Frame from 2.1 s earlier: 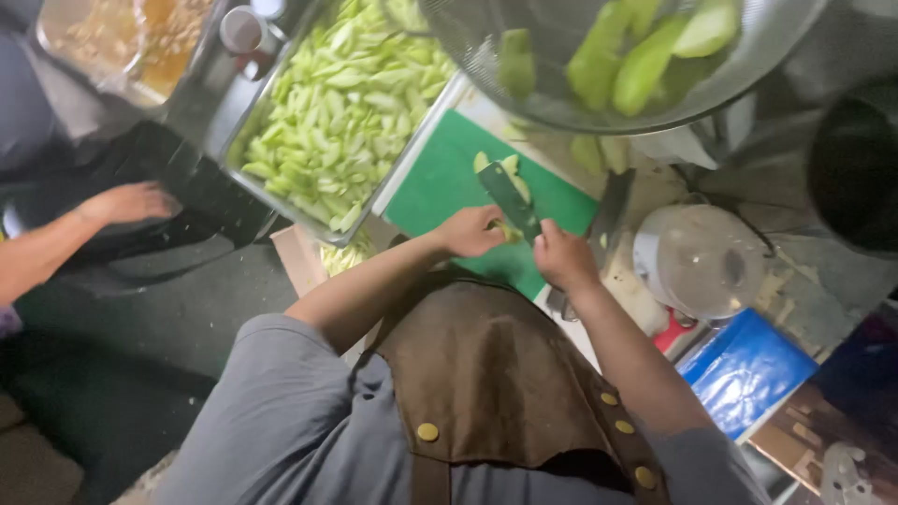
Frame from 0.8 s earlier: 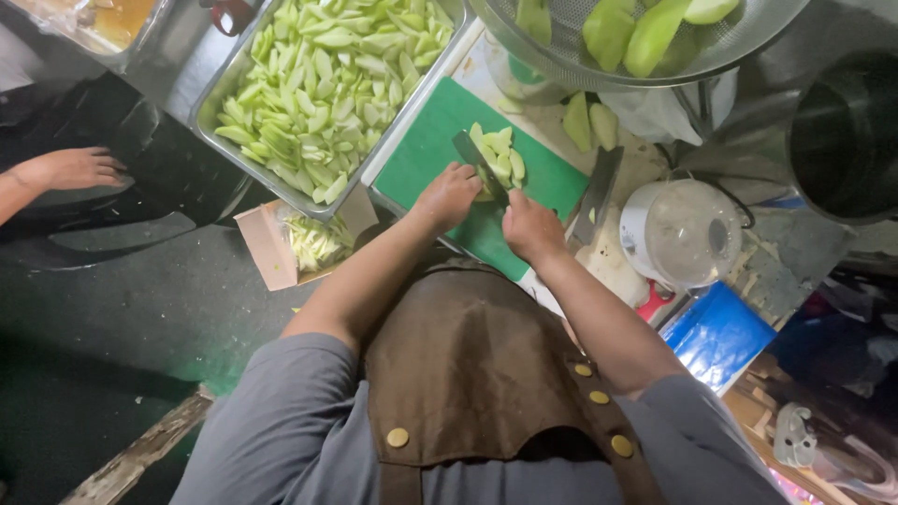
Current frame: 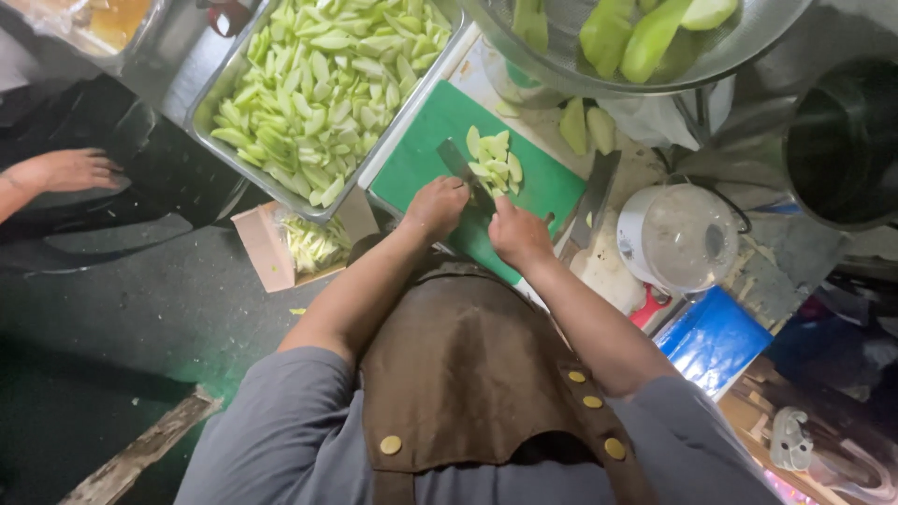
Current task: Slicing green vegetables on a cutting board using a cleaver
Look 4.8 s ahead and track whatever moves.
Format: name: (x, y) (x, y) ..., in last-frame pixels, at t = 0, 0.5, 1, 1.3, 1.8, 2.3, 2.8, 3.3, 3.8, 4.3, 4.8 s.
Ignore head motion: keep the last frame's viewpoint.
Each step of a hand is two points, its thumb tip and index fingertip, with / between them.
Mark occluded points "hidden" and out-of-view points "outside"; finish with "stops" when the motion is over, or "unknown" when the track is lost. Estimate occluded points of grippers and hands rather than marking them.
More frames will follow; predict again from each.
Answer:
cleaver with wooden handle: (464, 175) (504, 176) (500, 206) (498, 222) (493, 171) (483, 172) (476, 164) (464, 165) (459, 171) (444, 173) (447, 170)
peeled green vegetable wedge: (572, 126) (572, 126) (576, 136) (577, 142) (456, 199) (475, 179) (475, 174) hidden hidden hidden hidden
left hand: (454, 208)/(460, 200) (487, 170)/(485, 170) (595, 127)/(590, 129) (567, 157)/(570, 129) (450, 209)/(442, 198) (471, 192)/(472, 191) (474, 189)/(473, 187) (472, 199)/(465, 202) (460, 198)/(458, 204) (452, 200)/(455, 208) (440, 203)/(443, 204)
right hand: (494, 217)/(499, 214) (523, 222)/(534, 224) (505, 247)/(510, 246) (511, 233)/(514, 232) (519, 213)/(525, 209) (508, 219)/(514, 218) (496, 211)/(503, 208) (481, 206)/(494, 203) (485, 215)/(494, 209) (471, 217)/(481, 214) (474, 216)/(484, 212)

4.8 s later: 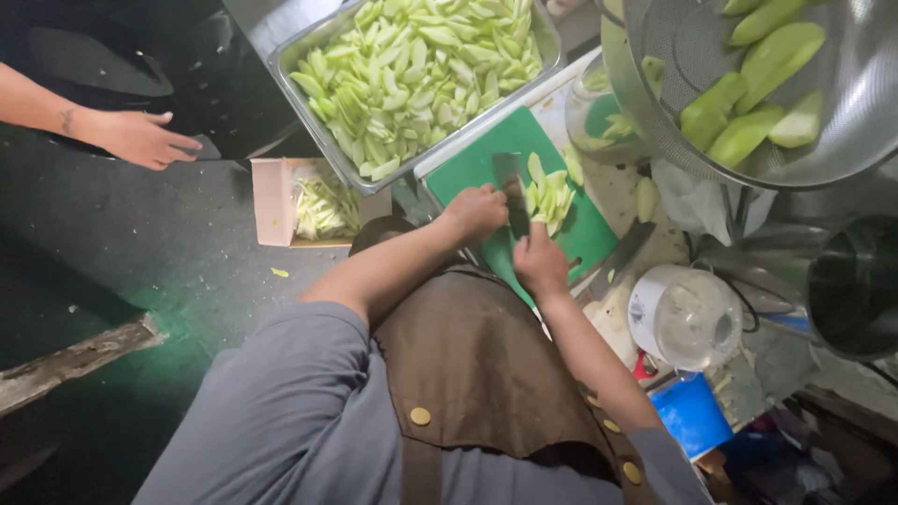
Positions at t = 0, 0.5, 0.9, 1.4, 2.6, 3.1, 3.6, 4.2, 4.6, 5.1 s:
cleaver with wooden handle: (511, 191) (497, 196) (528, 197) (592, 253) (581, 243) (561, 277) (514, 246) (522, 206) (520, 202) (514, 193)
pale green vegetable wedge: (645, 198) (645, 198) (645, 198) (645, 198) (645, 198) (628, 190) (607, 181) (494, 203) (513, 218) (509, 216)
left hand: (491, 218)/(493, 220) (483, 218)/(484, 223) (499, 218)/(498, 213) (592, 178)/(574, 146) (544, 195)/(552, 180) (669, 226)/(663, 210) (609, 191)/(622, 182) (484, 220)/(490, 205) (504, 219)/(504, 219) (492, 221)/(498, 219)
right hand: (522, 240)/(530, 240) (512, 238)/(520, 239) (536, 245)/(543, 248) (580, 290)/(592, 290) (589, 279)/(589, 283) (572, 309)/(575, 305) (534, 265)/(533, 265) (536, 251)/(538, 244) (534, 248)/(537, 243) (525, 240)/(531, 241)

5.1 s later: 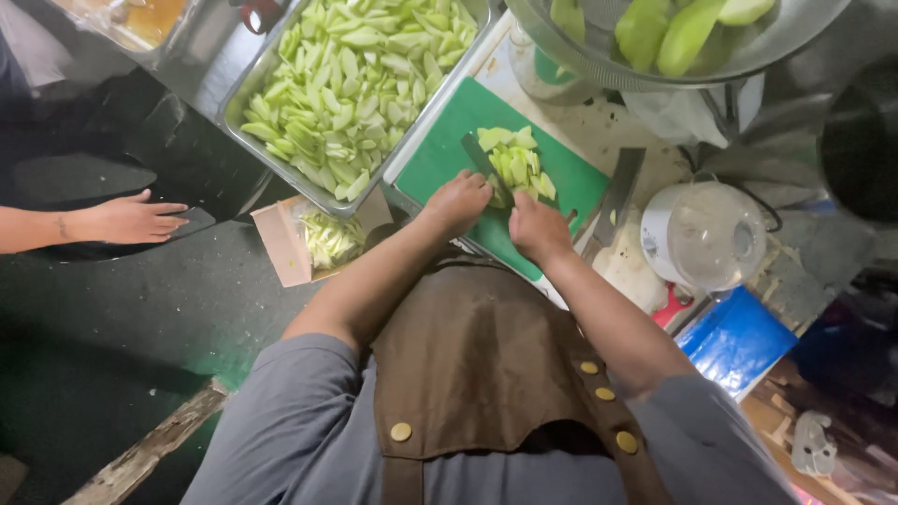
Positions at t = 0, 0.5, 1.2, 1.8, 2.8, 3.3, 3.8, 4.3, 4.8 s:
cleaver with wooden handle: (487, 168) (482, 172) (475, 175) (470, 177) (503, 214) (501, 205) (489, 192) (489, 206) (489, 194)
large peeled green vegetable wedge: hidden hidden hidden hidden outside outside (554, 250) (504, 302) (403, 219)
left hand: (476, 202)/(481, 198) (470, 207)/(477, 202) (470, 211)/(474, 210) (461, 209)/(464, 208) outside outside (542, 277)/(536, 236) (483, 288)/(507, 286) (384, 251)/(410, 225)
right hand: (512, 211)/(519, 210) (509, 214)/(515, 212) (501, 216)/(510, 212) (498, 216)/(507, 214) (541, 226)/(556, 251) (533, 235)/(539, 233) (522, 235)/(531, 213) (522, 233)/(529, 206) (519, 229)/(524, 215)

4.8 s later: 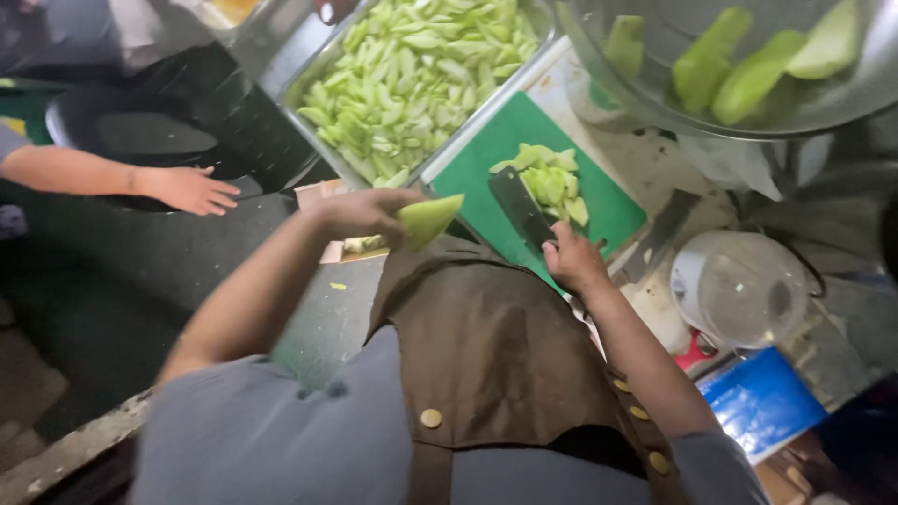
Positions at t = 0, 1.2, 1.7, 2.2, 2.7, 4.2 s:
cleaver with wooden handle: (521, 206) (533, 240) (527, 226) (536, 231) (534, 227) (517, 221)
large peeled green vegetable wedge: (429, 219) (483, 188) (491, 192) (496, 193) stops
left hand: (406, 247)/(436, 226) (487, 188)/(480, 193) (498, 207)/(495, 224) (475, 191)/(472, 167) (462, 187)/(479, 164) (496, 211)/(480, 176)
right hand: (545, 246)/(552, 233) (559, 279)/(568, 276) (552, 274)/(558, 269) (563, 274)/(565, 265) (560, 276)/(563, 269) (544, 271)/(546, 261)

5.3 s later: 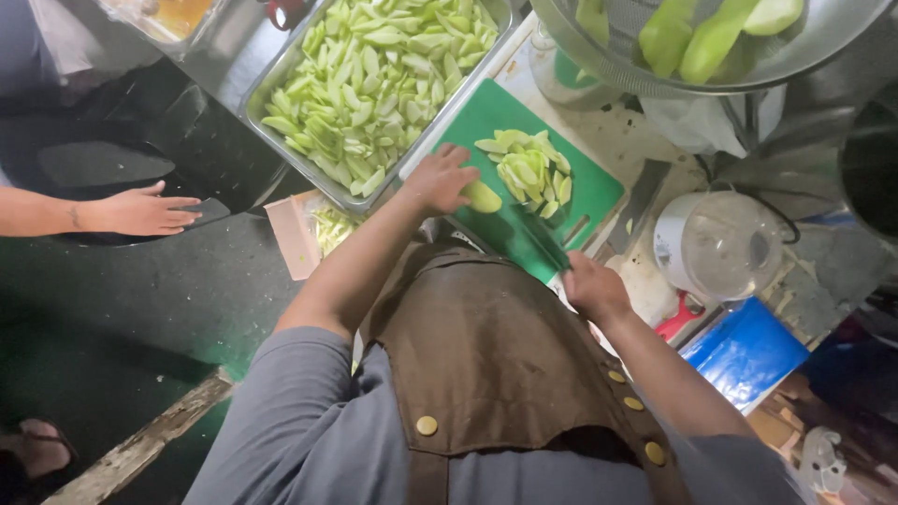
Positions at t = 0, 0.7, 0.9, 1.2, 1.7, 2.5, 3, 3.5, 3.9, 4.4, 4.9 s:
cleaver with wooden handle: (539, 236) (517, 184) (512, 180) (508, 172) (506, 173) (495, 168) (493, 171) (482, 174) (474, 168) (463, 169) (455, 167)
large peeled green vegetable wedge: (480, 196) (500, 198) (500, 197) (502, 194) (499, 196) (493, 195) hidden hidden hidden hidden hidden
left hand: (469, 205)/(474, 178) (495, 195)/(497, 193) (497, 194)/(496, 192) (498, 191)/(496, 192) (501, 191)/(493, 195) (491, 193)/(484, 196) (495, 187)/(488, 192) (476, 192)/(470, 195) (465, 194)/(458, 196) (456, 189)/(450, 191) (452, 187)/(445, 190)
right hand: (570, 273)/(570, 270) (532, 227)/(537, 223) (534, 223)/(540, 222) (531, 219)/(538, 215) (525, 217)/(532, 214) (516, 212)/(524, 210) (513, 213)/(520, 208) (498, 215)/(507, 214) (491, 214)/(499, 212) (479, 210)/(489, 211) (474, 205)/(483, 206)

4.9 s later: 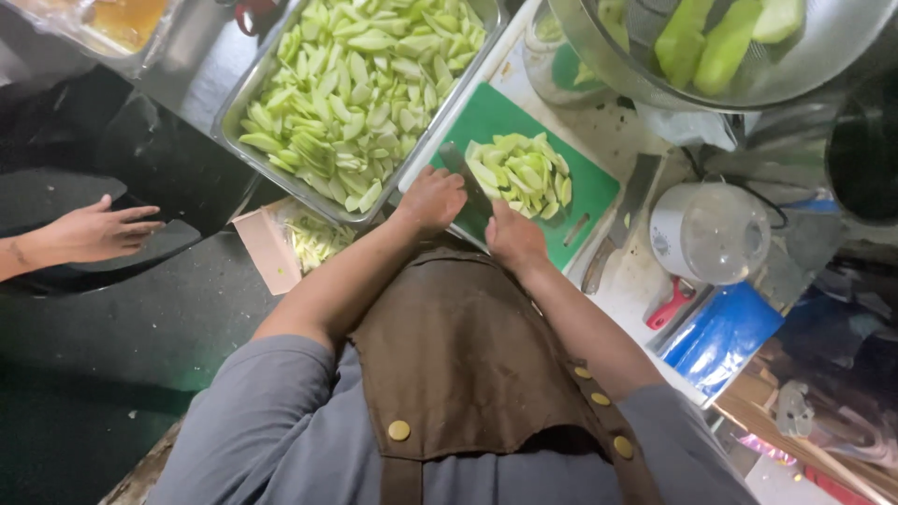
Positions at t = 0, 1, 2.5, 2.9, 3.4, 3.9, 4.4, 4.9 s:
cleaver with wooden handle: (466, 181) (510, 170) (498, 107) (443, 75) (377, 82) (328, 70) (366, 61) (427, 106)
green cutting board: (512, 180) (512, 180) (488, 144) (466, 125) (479, 126) stops
pile of green vegetable slices: (522, 174) (522, 174) (472, 107) (420, 82) (341, 94) (309, 104) stops
left hand: (461, 200)/(453, 203) (474, 208)/(474, 174) (442, 136)/(456, 85) (378, 134)/(342, 96) (342, 152)/(331, 149) (288, 163)/(311, 159) (421, 182)/(399, 113) (381, 120)/(338, 74)
right hand: (490, 219)/(497, 217) (520, 221)/(528, 226) (471, 164)/(499, 150) (422, 136)/(451, 119) (362, 147)/(392, 115) (334, 139)/(352, 101) (403, 121)/(385, 104) (448, 174)/(439, 144)

